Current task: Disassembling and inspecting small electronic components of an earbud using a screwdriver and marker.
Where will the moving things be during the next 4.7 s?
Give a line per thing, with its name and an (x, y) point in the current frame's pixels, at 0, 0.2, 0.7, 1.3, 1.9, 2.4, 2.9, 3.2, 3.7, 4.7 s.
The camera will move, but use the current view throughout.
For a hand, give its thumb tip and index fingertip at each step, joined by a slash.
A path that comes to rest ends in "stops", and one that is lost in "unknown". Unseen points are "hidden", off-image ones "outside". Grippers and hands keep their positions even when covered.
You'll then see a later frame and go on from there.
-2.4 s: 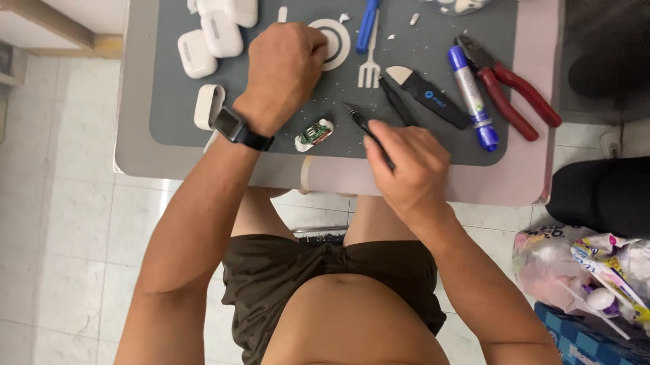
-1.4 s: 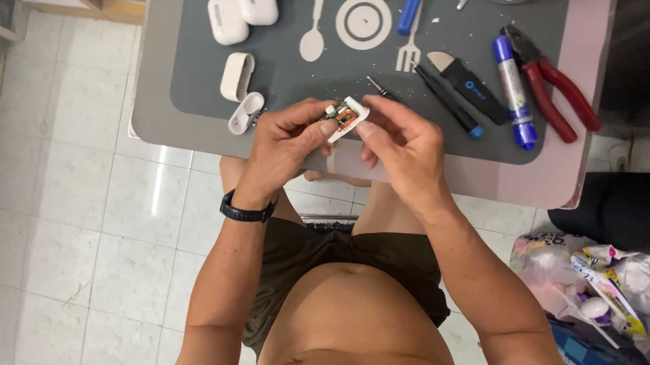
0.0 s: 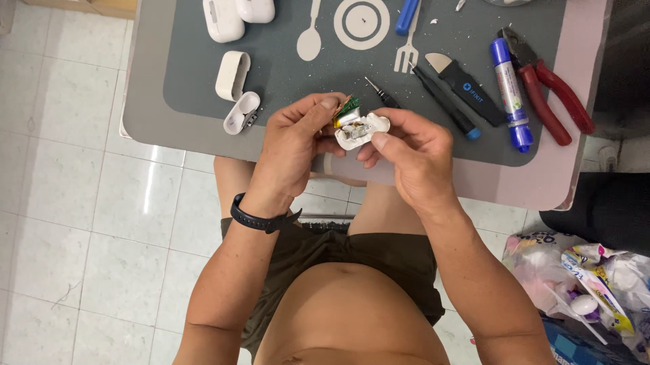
earbud case inner assembly with green circuit board: (357, 124) (362, 124) (358, 119) (350, 124) (346, 125) (370, 128) (368, 126) (366, 124) (365, 124) (373, 120)
left hand: (334, 100)/(349, 100) (332, 99)/(352, 105) (334, 114)/(343, 104) (335, 126)/(331, 103) (326, 119)/(323, 103) (347, 124)/(344, 104) (348, 120)/(347, 105) (351, 116)/(351, 107) (349, 127)/(345, 108) (348, 111)/(356, 91)
right hand: (374, 135)/(373, 116) (380, 134)/(375, 115) (372, 144)/(374, 119) (363, 143)/(365, 120) (359, 146)/(363, 123) (390, 130)/(392, 117) (391, 130)/(392, 108) (392, 130)/(391, 108) (383, 133)/(386, 108) (387, 122)/(385, 105)

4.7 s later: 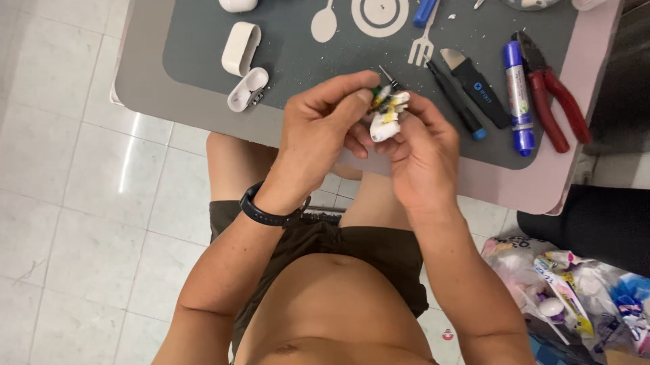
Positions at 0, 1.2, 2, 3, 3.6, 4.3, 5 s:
earbud case inner assembly with green circuit board: (386, 112) (359, 111) (344, 107) (349, 106) (349, 106) (349, 106) (346, 113)
blue and white marker: (518, 97) (518, 97) (518, 97) (432, 200) (482, 208) (427, 168) (383, 137)
blue marker cap: (513, 55) (513, 55) (513, 55) (378, 198) (339, 196) (276, 193) (303, 65)
left hand: (365, 99)/(374, 79) (351, 122)/(343, 90) (331, 98)/(333, 82) (406, 206)/(410, 182) (409, 220)/(428, 184) (297, 183)/(294, 158) (332, 108)/(328, 99)
right hand: (398, 115)/(398, 98) (377, 130)/(384, 107) (498, 118)/(513, 102) (447, 214)/(448, 180) (449, 210)/(419, 213) unknown

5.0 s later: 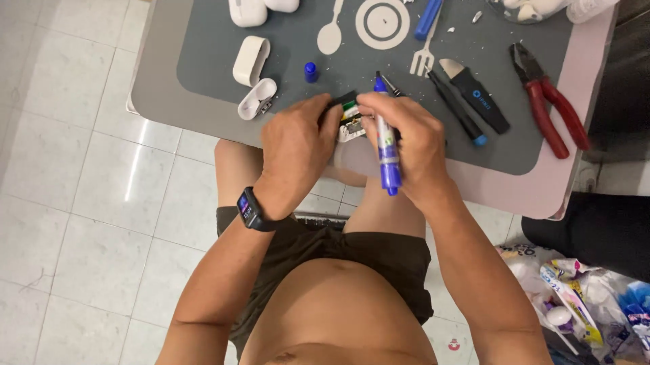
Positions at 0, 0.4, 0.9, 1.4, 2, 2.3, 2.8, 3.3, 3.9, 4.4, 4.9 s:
earbud case inner assembly with green circuit board: (350, 118) (359, 132) (368, 128) (368, 117) (370, 116) (371, 115) (367, 114) stops
blue and white marker: (386, 140) (400, 153) (415, 155) (412, 148) (421, 147) (422, 146) (419, 142) (463, 163) (430, 159) (426, 156) (428, 152)
left hand: (337, 113)/(333, 105) (348, 133)/(350, 125) (353, 125)/(355, 109) (360, 129)/(355, 110) (360, 124)/(358, 104) (362, 119)/(359, 103) (366, 123)/(360, 108) (363, 114)/(360, 99) (367, 116)/(366, 100) stops
right hand: (364, 120)/(355, 100) (375, 132)/(370, 119) (383, 131)/(383, 121) (389, 126)/(389, 106) (398, 123)/(399, 95) (398, 122)/(401, 93) (388, 116)/(396, 87) (410, 129)/(419, 113) (386, 124)/(393, 116) (378, 123)/(389, 115) (379, 120)/(390, 112)

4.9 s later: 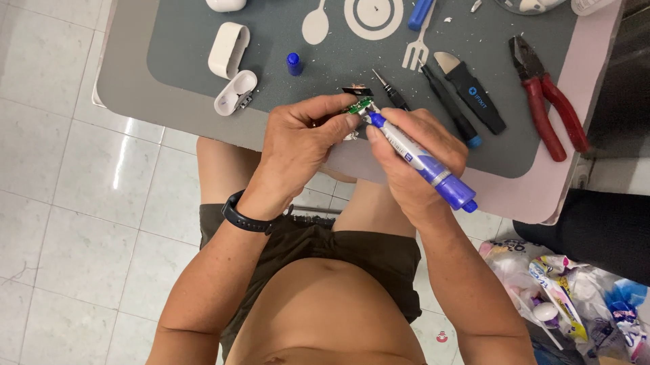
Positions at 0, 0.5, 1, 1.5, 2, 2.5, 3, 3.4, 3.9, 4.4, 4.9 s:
earbud case inner assembly with green circuit board: (360, 108) (360, 108) (362, 107) (361, 109) (362, 110) (360, 109) (361, 106) (360, 106) (347, 104) (343, 103) (352, 105)
blue and white marker: (420, 159) (423, 163) (438, 153) (458, 153) (456, 152) (447, 149) (445, 149) (521, 150) (545, 86) (520, 87) (520, 87)
black screwdriver with blue end: (451, 106) (451, 106) (451, 106) (451, 106) (451, 106) (451, 106) (451, 106) (451, 106) (451, 106) (445, 93) (497, 154)
left hand: (357, 116)/(356, 97) (362, 116)/(361, 96) (362, 116)/(361, 95) (360, 116)/(359, 94) (358, 117)/(355, 95) (354, 119)/(350, 99) (360, 112)/(358, 95) (349, 109)/(349, 93) (339, 110)/(339, 99) (335, 110)/(337, 98) (345, 114)/(347, 100)
right hand: (368, 121)/(381, 113) (371, 121)/(382, 112) (379, 122)/(388, 110) (402, 129)/(411, 119) (394, 128)/(405, 121) (383, 126)/(398, 121) (381, 125)/(397, 115) (456, 103)/(472, 83) (548, 64)/(526, 49) (450, 99)/(433, 78) (456, 146)/(486, 106)

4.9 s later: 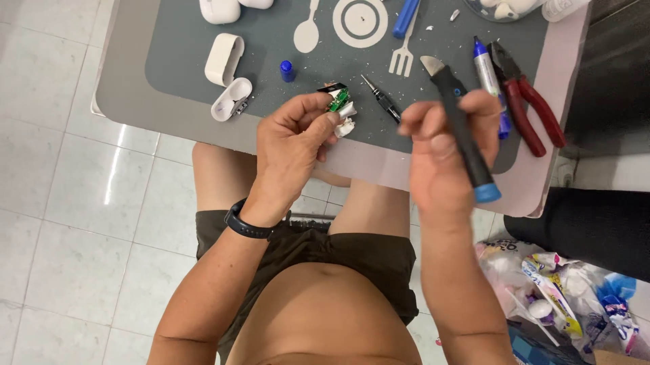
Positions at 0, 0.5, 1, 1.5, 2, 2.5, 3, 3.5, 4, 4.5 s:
black screwdriver with blue end: (465, 137) (416, 158) (392, 171) (390, 172) (390, 174) (393, 171) stops
right hand: (438, 141)/(463, 103) (387, 135)/(385, 118) (363, 135)/(372, 134) (361, 135)/(369, 136) stops

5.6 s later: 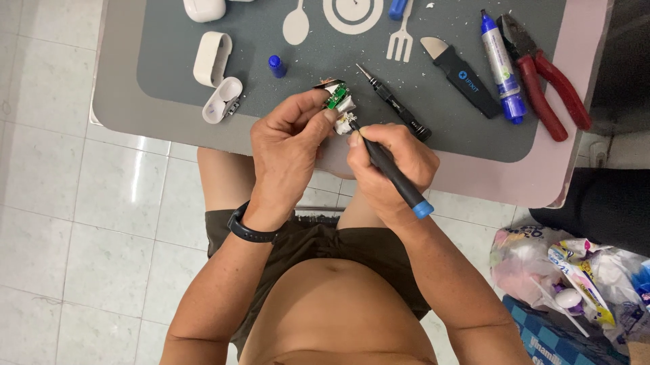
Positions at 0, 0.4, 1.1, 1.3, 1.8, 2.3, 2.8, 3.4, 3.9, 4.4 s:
black screwdriver with blue end: (393, 171) (392, 172) (393, 173) (393, 173) (393, 175) (393, 174) (392, 174) (394, 176) (420, 165) (424, 117)
right hand: (358, 128)/(364, 134) (362, 125)/(366, 134) (360, 128)/(364, 136) (363, 126)/(365, 135) (363, 128)/(364, 138) (364, 128)/(365, 136) (360, 130)/(363, 137) (361, 131)/(363, 138) (392, 124)/(395, 120) (426, 85)/(409, 83)

